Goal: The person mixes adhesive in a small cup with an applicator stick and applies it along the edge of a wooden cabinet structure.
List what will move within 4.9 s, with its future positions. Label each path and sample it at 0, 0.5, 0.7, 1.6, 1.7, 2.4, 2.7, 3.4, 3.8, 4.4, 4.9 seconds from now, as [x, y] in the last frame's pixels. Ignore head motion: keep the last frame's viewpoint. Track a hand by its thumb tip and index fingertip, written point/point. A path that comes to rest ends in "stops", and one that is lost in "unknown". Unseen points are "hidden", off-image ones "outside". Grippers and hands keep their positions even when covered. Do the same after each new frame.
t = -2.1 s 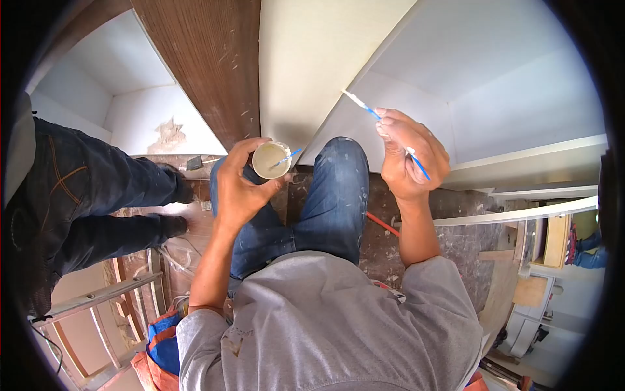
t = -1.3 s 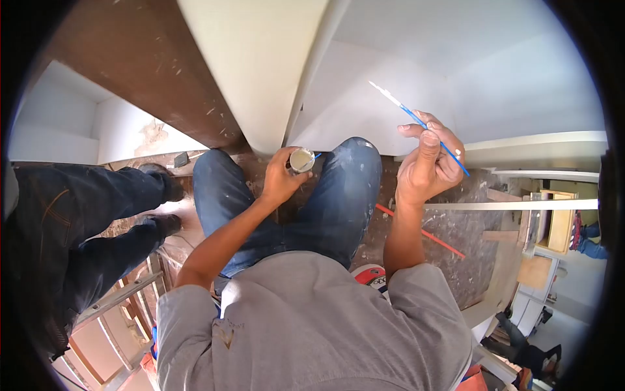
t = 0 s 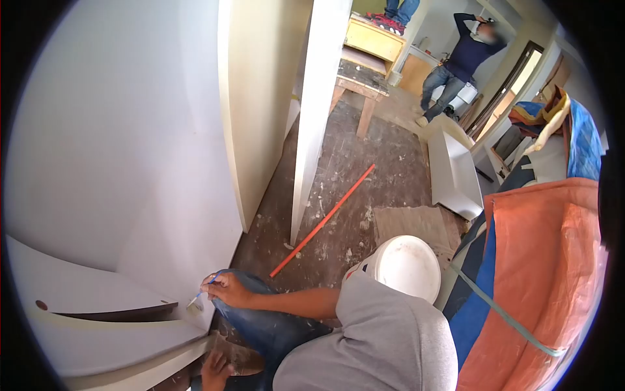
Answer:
thin blue applicator brush with white tip: [205, 288] outside outside hidden hidden hidden hidden [144, 368] [140, 369] [142, 374] [148, 369]

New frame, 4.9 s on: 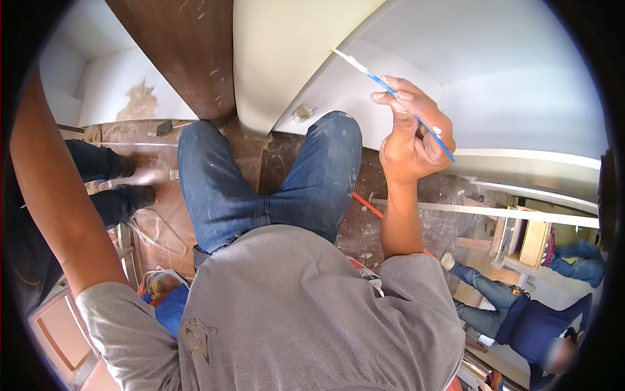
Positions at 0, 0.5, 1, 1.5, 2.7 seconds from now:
thin blue applicator brush with white tip: [396, 96] [390, 98] [400, 97] [409, 95] [394, 109]
right hand: [393, 98]/[401, 93] [383, 100]/[395, 98] [389, 97]/[401, 93] [392, 94]/[409, 92] [384, 105]/[398, 107]

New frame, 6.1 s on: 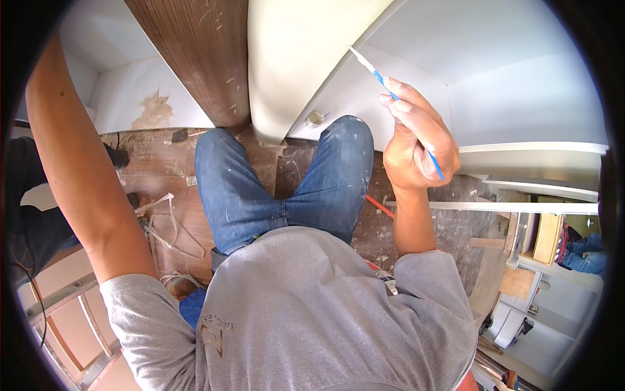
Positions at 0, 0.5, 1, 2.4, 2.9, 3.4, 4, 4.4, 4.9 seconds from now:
thin blue applicator brush with white tip: [401, 104] [405, 105] [415, 94] [462, 88] [393, 118] [419, 121] hidden hidden hidden
right hand: [393, 97]/[400, 103] [394, 97]/[403, 104] [403, 86]/[416, 87] [457, 88]/[474, 99] [386, 113]/[394, 111] [420, 108]/[426, 113] unknown

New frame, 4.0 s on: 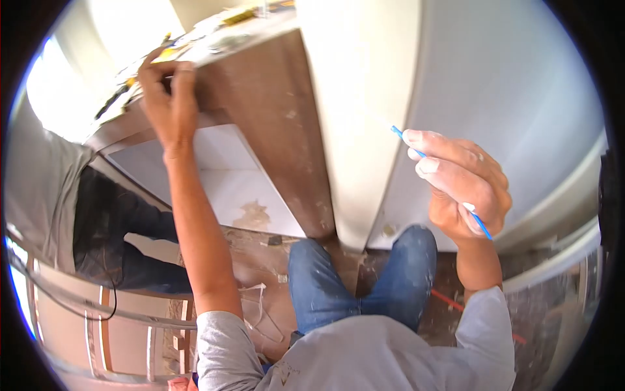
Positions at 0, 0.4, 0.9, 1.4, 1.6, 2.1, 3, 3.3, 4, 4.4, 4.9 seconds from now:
thin blue applicator brush with white tip: [430, 162] outside outside [528, 103] [490, 141] [473, 156] [454, 158] [463, 152] [459, 172] [471, 150] [450, 178]
left hand: [187, 64]/[168, 51] [197, 62]/[183, 29] [200, 69]/[179, 49] [194, 71]/[175, 55] [192, 69]/[175, 55] [191, 64]/[174, 52] stops
right hand: [428, 149]/[427, 154] outside outside [554, 144]/[555, 104] [504, 153]/[510, 141] [470, 156]/[477, 149] [442, 150]/[453, 151] [448, 142]/[456, 147] [443, 160]/[449, 160] [449, 139]/[457, 140] [436, 168]/[440, 170]

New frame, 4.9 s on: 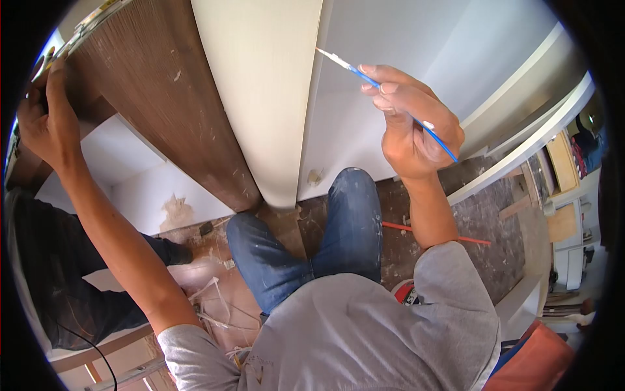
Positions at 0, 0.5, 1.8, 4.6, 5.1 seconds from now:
thin blue applicator brush with white tip: [391, 96] [359, 111] hidden hidden hidden
right hand: [369, 89]/[378, 87] [345, 108]/[351, 104] unknown

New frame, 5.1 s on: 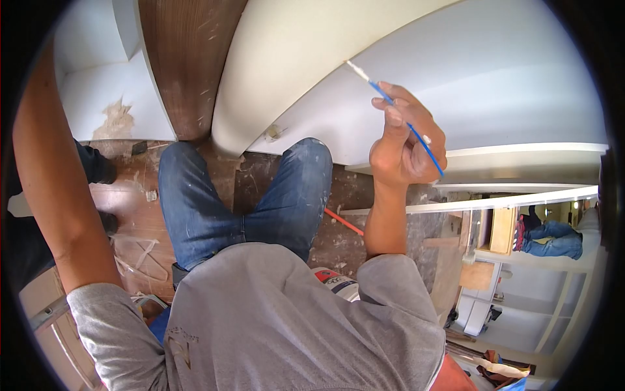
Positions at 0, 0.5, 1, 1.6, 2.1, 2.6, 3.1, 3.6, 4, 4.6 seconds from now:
thin blue applicator brush with white tip: hidden [479, 91] hidden hidden [445, 110] [423, 112] [435, 116] [453, 116] [418, 110] [439, 112]

